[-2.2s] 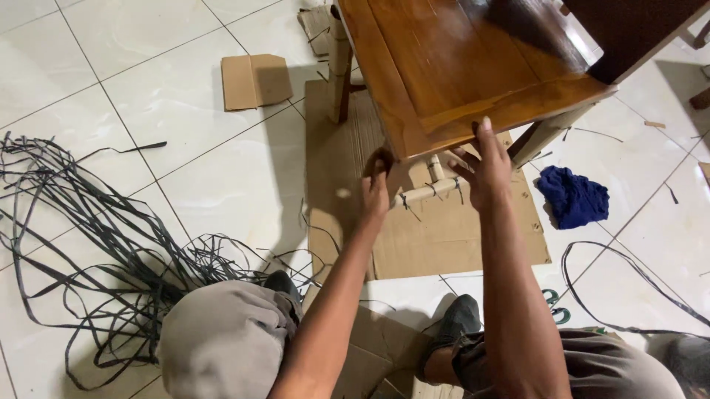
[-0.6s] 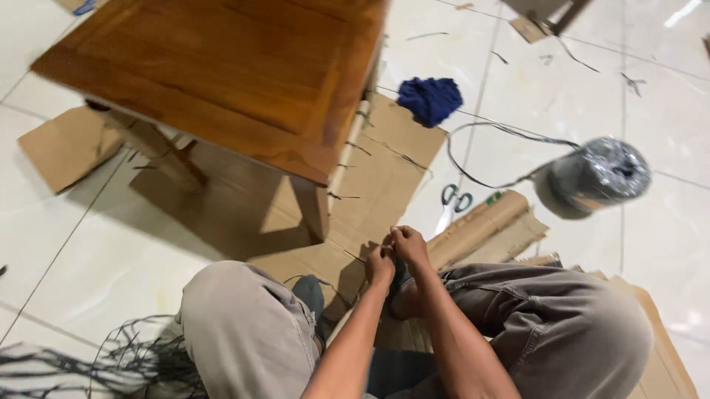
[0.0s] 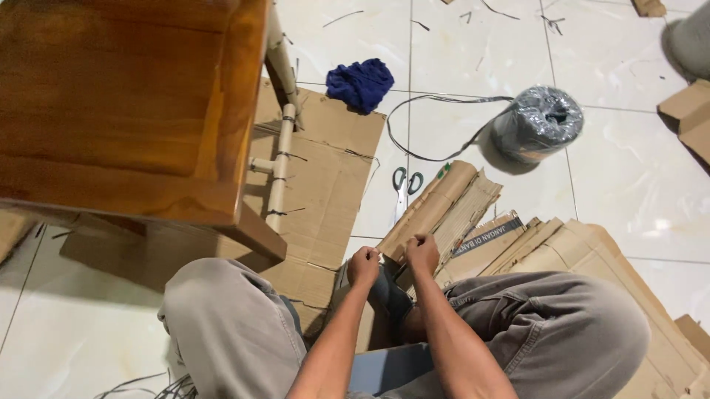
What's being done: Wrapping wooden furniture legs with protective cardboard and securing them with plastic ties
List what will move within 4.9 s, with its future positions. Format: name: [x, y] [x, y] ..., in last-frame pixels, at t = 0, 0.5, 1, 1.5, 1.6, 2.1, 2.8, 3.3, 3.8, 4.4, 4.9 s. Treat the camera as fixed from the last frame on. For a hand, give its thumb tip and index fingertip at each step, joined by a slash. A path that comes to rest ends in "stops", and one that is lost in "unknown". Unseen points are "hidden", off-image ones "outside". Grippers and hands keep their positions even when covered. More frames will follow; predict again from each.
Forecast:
curved cardboard strip: [457, 219] [462, 225] [464, 213] [396, 178] [388, 181] [339, 196] [307, 228] [265, 241] [254, 243] stops
left hand: [374, 251]/[378, 255] [377, 253]/[381, 254] [386, 239]/[390, 244] [381, 198]/[385, 202] [376, 193]/[379, 191] [328, 212]/[330, 203] [299, 244]/[301, 245] [258, 259]/[257, 259] [243, 253]/[234, 244] [267, 246]/[258, 250] [261, 249]/[232, 237]
right hand: [414, 240]/[416, 239] [435, 247]/[435, 249] [447, 230]/[451, 228] [412, 206]/[408, 213] [403, 208]/[398, 216] [351, 208]/[352, 198] [326, 221]/[312, 223] [286, 230]/[284, 237] [268, 236]/[271, 244] [270, 238]/[268, 240] [273, 236]/[274, 231]

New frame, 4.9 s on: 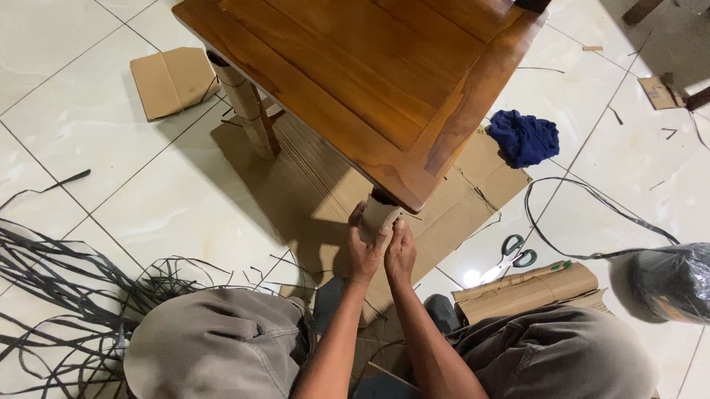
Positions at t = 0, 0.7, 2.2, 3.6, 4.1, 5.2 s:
black plastic tie: hidden hidden [319, 268] [354, 252] [393, 256] [390, 257]
left hand: [390, 227]/[366, 204] [386, 235]/[358, 212] [309, 282]/[304, 275] [345, 234]/[347, 233] [392, 250]/[393, 250] [376, 241]/[376, 244]
right hand: [401, 221]/[396, 217] [406, 232]/[401, 225] [339, 268]/[343, 268] [357, 263]/[359, 268] [395, 260]/[394, 266] [402, 258]/[395, 263]

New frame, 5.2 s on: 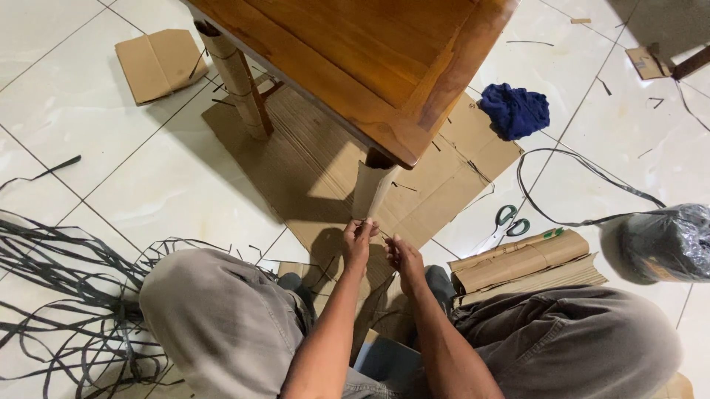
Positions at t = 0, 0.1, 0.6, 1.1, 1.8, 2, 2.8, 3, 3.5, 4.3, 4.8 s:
black plastic tie: [384, 234] [383, 234] [379, 238] [376, 254] [377, 257] [376, 256] [347, 235] [357, 236] [363, 229] [387, 192] [382, 191]
left hand: [370, 218]/[370, 222] [370, 221]/[368, 223] [364, 223]/[362, 228] [342, 221]/[343, 229] [295, 219]/[296, 224] [290, 218]/[289, 223] [339, 207]/[342, 214] [342, 198]/[343, 224] [334, 196]/[335, 201] [383, 194]/[353, 164] [373, 188]/[372, 174]
right hand: [396, 235]/[389, 240] [393, 235]/[389, 240] [389, 234]/[381, 243] [428, 235]/[425, 240] [481, 246]/[490, 251] [506, 256]/[502, 251] [416, 210]/[417, 205] [360, 230]/[357, 237] [394, 231]/[405, 239] [399, 178]/[392, 189] [364, 190]/[398, 195]

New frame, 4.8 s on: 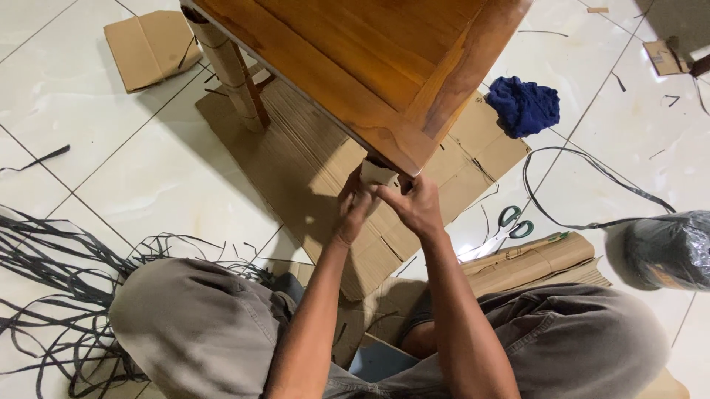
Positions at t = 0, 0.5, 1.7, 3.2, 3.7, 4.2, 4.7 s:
left hand: [377, 186]/[376, 170] [368, 143]/[375, 138] [374, 185]/[373, 188] [384, 211]/[381, 206] [374, 209]/[376, 200] [371, 198]/[371, 198] [380, 203]/[377, 202]
right hand: [368, 187]/[403, 194] [377, 186]/[403, 194] [381, 188]/[400, 172] [382, 198]/[384, 203] [388, 192]/[385, 201] [386, 200]/[382, 199] [393, 204]/[385, 195]

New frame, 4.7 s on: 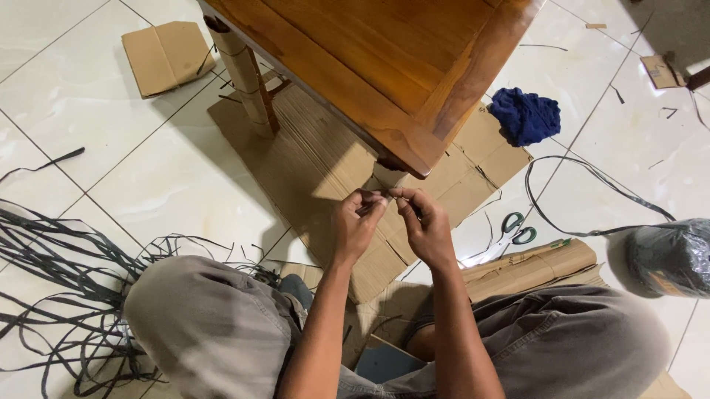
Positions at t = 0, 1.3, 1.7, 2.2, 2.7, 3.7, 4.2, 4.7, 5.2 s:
left hand: [386, 202]/[383, 202] [388, 194]/[384, 198] [385, 198]/[384, 194] [389, 210]/[389, 199] [382, 200]/[381, 196] [377, 191]/[376, 193] [374, 189]/[375, 193] [377, 191]/[378, 197] [383, 192]/[376, 198]
right hand: [399, 203]/[391, 195] [396, 198]/[403, 194] [390, 198]/[390, 198] [393, 197]/[391, 204] [398, 197]/[399, 198] [406, 192]/[407, 197] [404, 192]/[404, 198] [397, 194]/[392, 194] [386, 196]/[386, 190]

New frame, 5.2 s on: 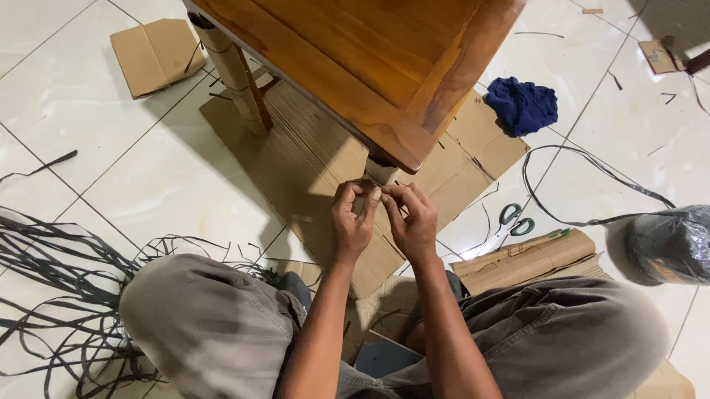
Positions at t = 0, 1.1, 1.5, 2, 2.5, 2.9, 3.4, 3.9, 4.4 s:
left hand: [378, 190]/[371, 197] [379, 187]/[381, 183] [378, 187]/[381, 185] [379, 185]/[380, 183] [380, 188]/[378, 186] [381, 190]/[382, 184] [378, 181]/[380, 178] [372, 178]/[373, 176] [372, 177]/[371, 173]
right hand: [381, 195]/[381, 188] [386, 188]/[388, 193] [389, 190]/[394, 192] [390, 190]/[386, 188] [390, 190]/[387, 193] [391, 190]/[385, 194] [397, 186]/[394, 188] [404, 186]/[402, 189] [410, 189]/[406, 194]

